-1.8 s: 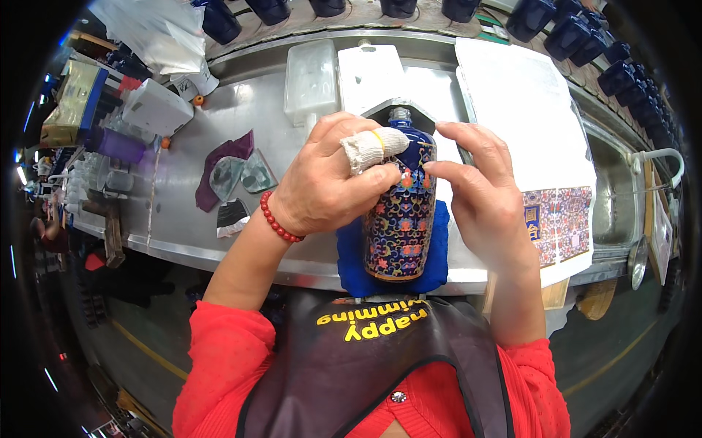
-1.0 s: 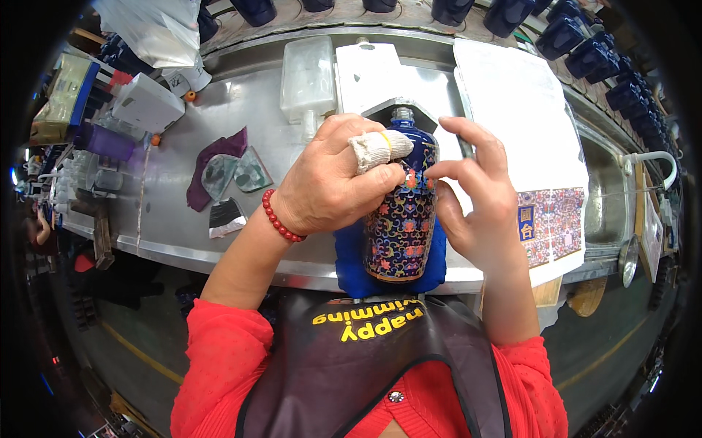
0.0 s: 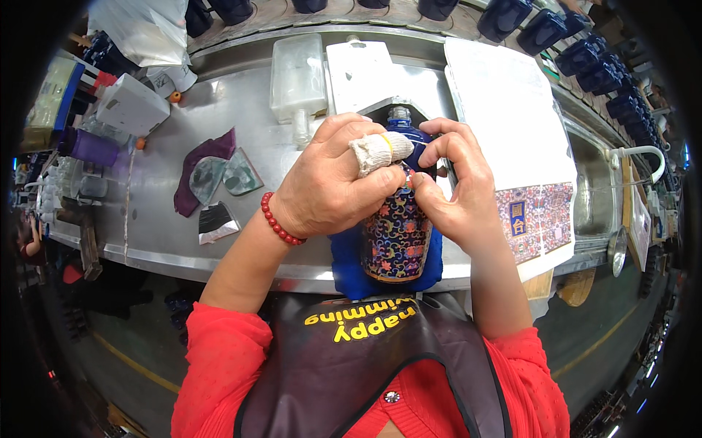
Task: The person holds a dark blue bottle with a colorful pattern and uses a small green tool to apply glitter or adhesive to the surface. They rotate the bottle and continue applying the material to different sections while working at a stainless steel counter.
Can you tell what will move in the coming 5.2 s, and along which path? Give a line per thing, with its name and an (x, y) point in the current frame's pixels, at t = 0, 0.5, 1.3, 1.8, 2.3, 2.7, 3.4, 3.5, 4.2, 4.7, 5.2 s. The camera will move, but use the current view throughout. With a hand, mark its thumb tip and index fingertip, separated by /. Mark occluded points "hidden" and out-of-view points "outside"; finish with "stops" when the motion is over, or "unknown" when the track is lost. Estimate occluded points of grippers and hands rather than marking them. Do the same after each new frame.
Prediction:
small green scraper: (448, 169) (457, 171) (466, 159) (458, 160) (453, 158) (447, 153) (447, 156) (449, 157) (467, 166) (481, 177) (482, 177)
left hand: (387, 187)/(396, 172) (386, 175)/(402, 168) (406, 153)/(412, 141) (411, 151)/(414, 143) (408, 154)/(411, 144) (370, 163)/(400, 160) (369, 171)/(404, 161) (369, 171)/(404, 161) (373, 195)/(408, 171) (373, 196)/(410, 170) (366, 190)/(409, 170)
right hand: (421, 177)/(428, 166) (429, 177)/(436, 160) (452, 180)/(431, 166) (446, 188)/(424, 168) (445, 187)/(423, 169) (438, 183)/(423, 155) (441, 182)/(420, 168) (442, 181)/(423, 168) (454, 195)/(448, 175) (463, 204)/(460, 187) unknown

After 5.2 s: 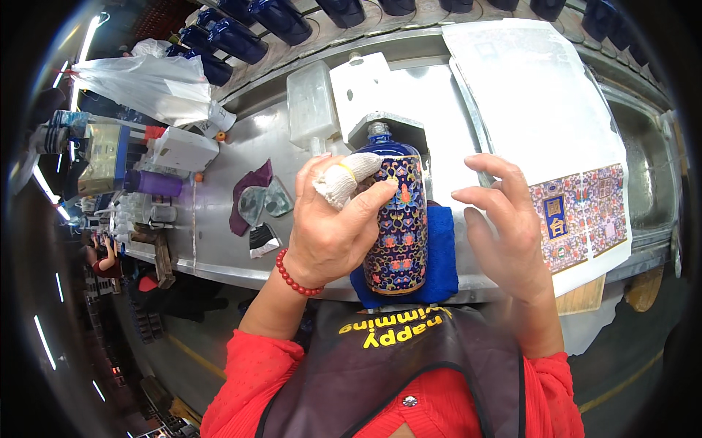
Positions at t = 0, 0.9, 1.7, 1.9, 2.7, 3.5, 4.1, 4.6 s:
small green scraper: (482, 178) (485, 179) (440, 169) (437, 168) (442, 168) (478, 209) (488, 204) (488, 197)
left hand: (361, 207)/(391, 184) (370, 214)/(394, 187) (366, 172)/(358, 138) (375, 174)/(364, 138) (369, 179)/(362, 148) (373, 207)/(392, 187) (372, 208)/(389, 185) (371, 209)/(386, 186)

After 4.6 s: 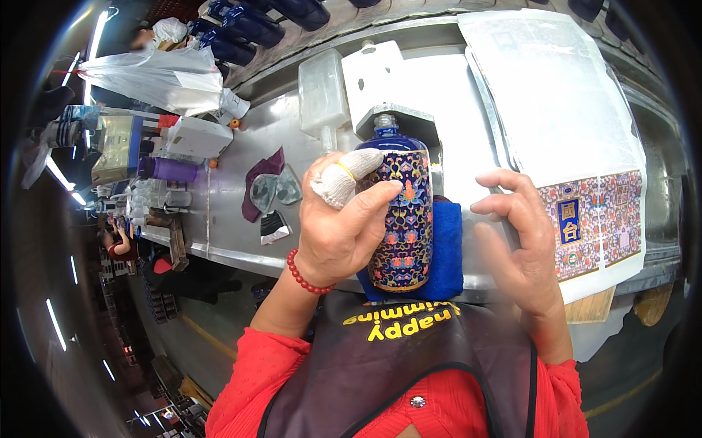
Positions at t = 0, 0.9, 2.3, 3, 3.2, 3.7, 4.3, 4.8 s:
small green scraper: (497, 197) (497, 184) (468, 165) (461, 170) (452, 141) (441, 156) (454, 143) (448, 146)
left hand: (377, 203)/(391, 181) (367, 168)/(374, 147) (379, 166)/(374, 157) (390, 166)/(386, 147) (392, 164)/(386, 146) (392, 161)/(389, 143) (377, 163)/(374, 153) (366, 171)/(364, 165)

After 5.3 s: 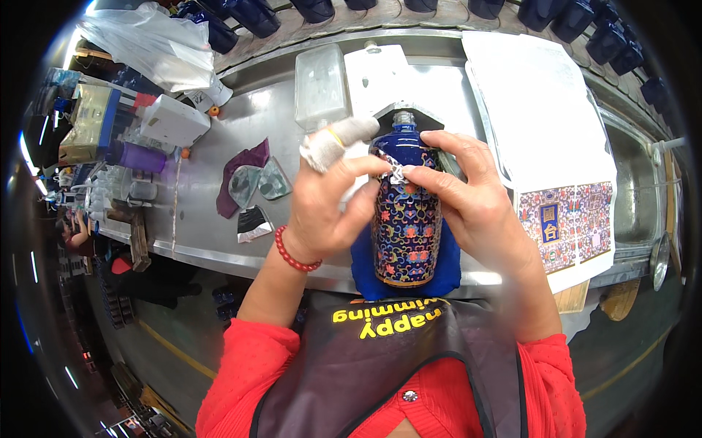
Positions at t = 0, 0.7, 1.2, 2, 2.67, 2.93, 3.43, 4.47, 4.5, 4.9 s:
small green scraper: (450, 164) (440, 174) (447, 173) (461, 178) (472, 174) (472, 171) (475, 171) (465, 165) (466, 165) (474, 173)
left hand: (371, 185)/(383, 166) (383, 202)/(398, 189) (390, 208)/(407, 191) (372, 197)/(379, 167) (358, 182)/(383, 161) (359, 178)/(387, 157) (373, 177)/(400, 157) (385, 190)/(414, 176) (383, 190)/(415, 176) (380, 196)/(414, 179)
right hand: (440, 194)/(414, 169) (426, 184)/(429, 173) (426, 182)/(431, 167) (439, 185)/(442, 170) (457, 189)/(447, 166) (459, 189)/(448, 169) (460, 190)/(449, 170) (462, 191)/(442, 162) (462, 193)/(443, 163) (467, 202)/(453, 171)

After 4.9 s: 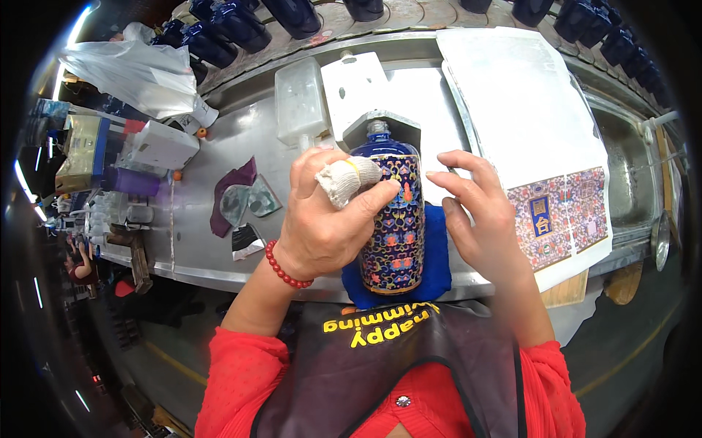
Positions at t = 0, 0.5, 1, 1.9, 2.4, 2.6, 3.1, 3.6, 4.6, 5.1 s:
small green scraper: (454, 175) (460, 178) (463, 179) (445, 187) (445, 188) (445, 189) (445, 188) (445, 188) (444, 165) (442, 154)
left hand: (361, 207)/(392, 187) (360, 211)/(392, 188) (359, 211)/(391, 188) (359, 212)/(392, 186) (373, 210)/(394, 190) (369, 208)/(393, 189) (358, 207)/(389, 189) (353, 207)/(388, 187) (357, 187)/(381, 163) (346, 195)/(383, 165)
right hand: (450, 205)/(431, 175) (455, 209)/(439, 179) (456, 209)/(441, 181) (442, 214)/(416, 180) (438, 215)/(418, 175) (438, 214)/(419, 174) (436, 214)/(419, 175) (436, 215)/(419, 176) (439, 195)/(408, 158) (435, 181)/(407, 149)

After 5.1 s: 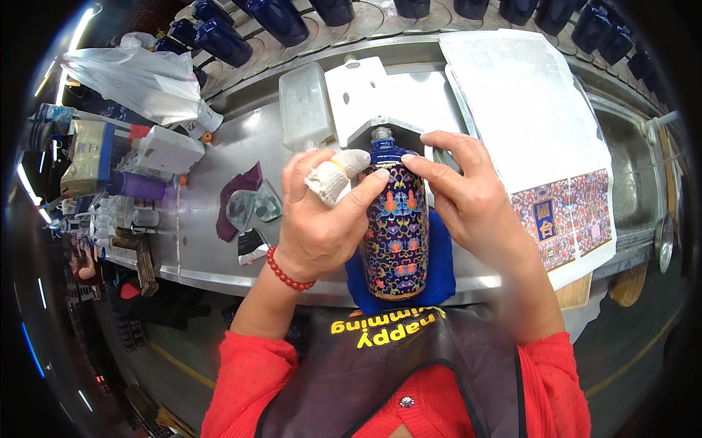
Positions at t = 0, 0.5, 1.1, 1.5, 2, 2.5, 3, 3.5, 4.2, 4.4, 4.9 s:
small green scraper: (445, 160) (447, 171) (451, 175) (455, 178) (456, 179) (456, 179) (441, 192) (453, 175) (459, 187) (460, 191) (444, 189)
left hand: (351, 202)/(387, 172) (361, 208)/(388, 181) (369, 213)/(395, 197) (366, 210)/(395, 200) (366, 206)/(395, 199) (364, 203)/(386, 192) (353, 201)/(382, 182) (342, 201)/(379, 179) (351, 203)/(381, 171) (355, 201)/(396, 168) (367, 207)/(389, 169)
right hand: (439, 187)/(411, 156) (441, 202)/(414, 172) (446, 204)/(418, 173) (451, 203)/(424, 177) (450, 203)/(427, 177) (451, 204)/(428, 178) (430, 216)/(406, 188) (436, 193)/(413, 163) (475, 235)/(455, 216) (457, 218)/(427, 178) (435, 213)/(407, 172)

